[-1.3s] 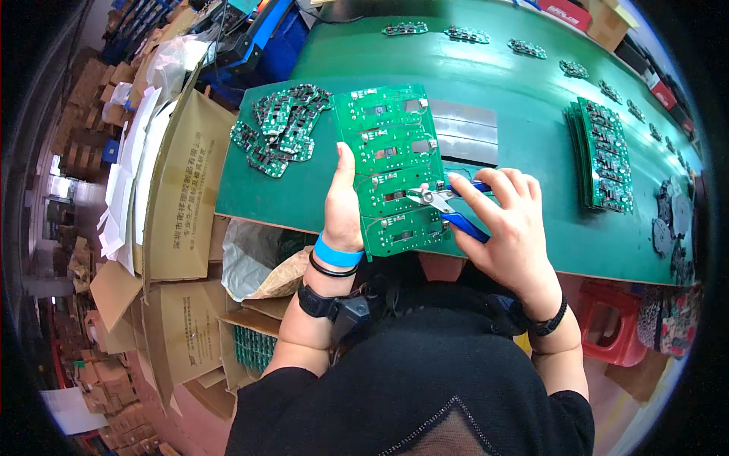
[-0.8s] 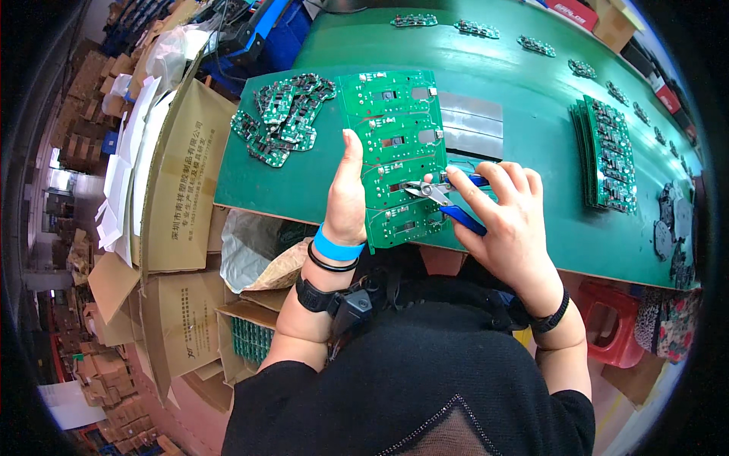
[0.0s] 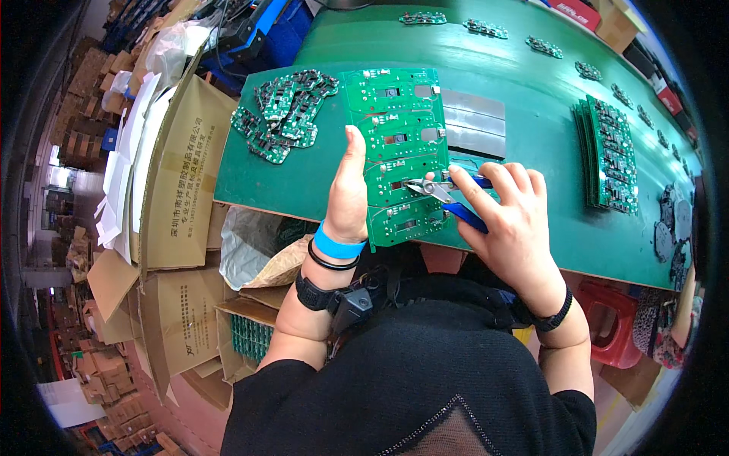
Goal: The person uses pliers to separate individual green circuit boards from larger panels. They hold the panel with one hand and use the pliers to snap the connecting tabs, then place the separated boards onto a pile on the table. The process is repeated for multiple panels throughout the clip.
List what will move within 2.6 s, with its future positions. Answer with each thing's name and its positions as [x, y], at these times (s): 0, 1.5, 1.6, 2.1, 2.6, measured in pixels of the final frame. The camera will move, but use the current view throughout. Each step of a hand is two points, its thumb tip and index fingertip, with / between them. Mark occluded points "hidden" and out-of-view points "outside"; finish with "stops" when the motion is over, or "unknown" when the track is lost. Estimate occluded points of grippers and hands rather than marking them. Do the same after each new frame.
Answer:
green circuit board panel: [398, 155] [391, 147] [387, 145] [382, 141] hidden
blue-handled cutting pliers: [449, 195] [477, 183] [454, 204] [442, 212] [441, 212]
left hand: [342, 123]/[408, 116] [325, 118]/[397, 106] [329, 114]/[401, 107] [322, 108]/[392, 99] unknown
right hand: [467, 221]/[457, 171] [490, 208]/[490, 160] [472, 227]/[465, 179] [462, 235]/[452, 188] [461, 235]/[450, 187]

